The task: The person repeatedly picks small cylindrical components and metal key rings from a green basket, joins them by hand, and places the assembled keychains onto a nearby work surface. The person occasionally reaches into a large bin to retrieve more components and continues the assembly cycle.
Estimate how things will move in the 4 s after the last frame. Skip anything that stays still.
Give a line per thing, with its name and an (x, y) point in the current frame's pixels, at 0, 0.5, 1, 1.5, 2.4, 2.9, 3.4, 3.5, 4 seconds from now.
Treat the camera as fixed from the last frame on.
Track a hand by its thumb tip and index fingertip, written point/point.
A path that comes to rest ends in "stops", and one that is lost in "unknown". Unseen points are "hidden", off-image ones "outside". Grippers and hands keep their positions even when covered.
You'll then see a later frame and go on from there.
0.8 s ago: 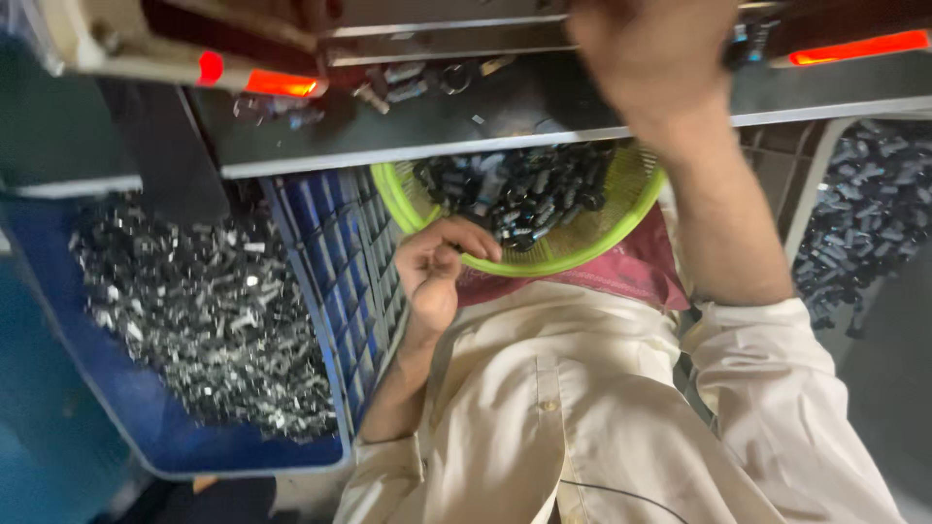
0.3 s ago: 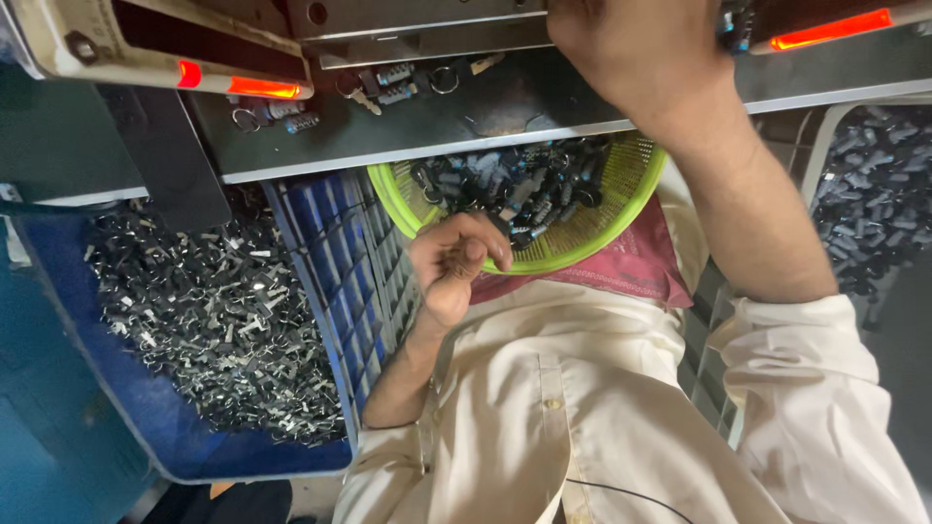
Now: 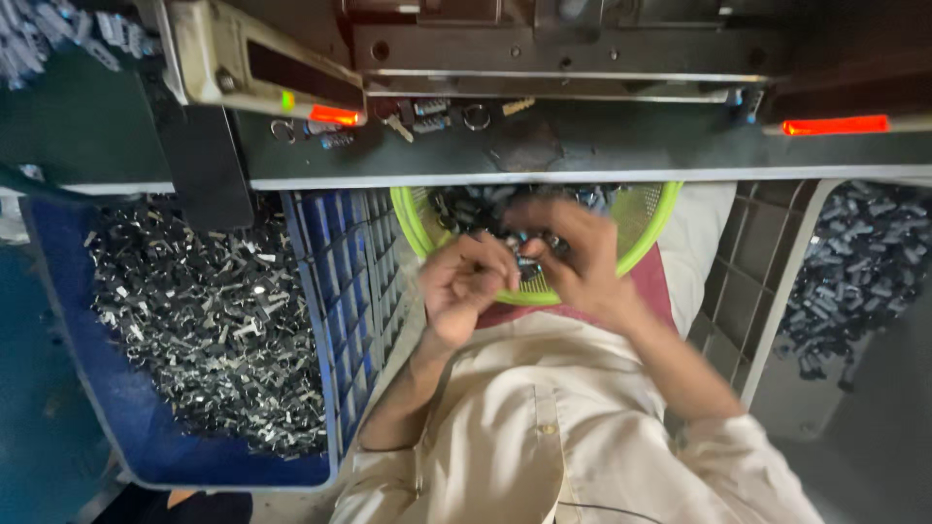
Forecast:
small blue-grey cylindrical keychain lock: (527, 268) (549, 248) hidden hidden hidden hidden hidden hidden hidden
small blue-grey cylindrical keychain lock: hidden hidden hidden hidden (570, 250) (568, 153) (564, 21) outside outside
small blue-grey cylindrical keychain lock: hidden hidden hidden hidden hidden (495, 273) (496, 277) (502, 272) (531, 248)
left hand: (501, 283)/(497, 273) (527, 259)/(523, 252) (486, 265)/(482, 258) (531, 237)/(542, 221) (538, 289)/(545, 278) (507, 277)/(514, 267) (514, 289)/(513, 283) (497, 283)/(500, 273) (509, 263)/(505, 252)
right hand: (529, 249)/(534, 225) (554, 248)/(577, 236) (610, 70)/(629, 82) (628, 73)/(603, 64) (571, 248)/(596, 235) (634, 79)/(649, 66) (610, 100)/(586, 88) (546, 216)/(548, 181) (524, 257)/(534, 239)

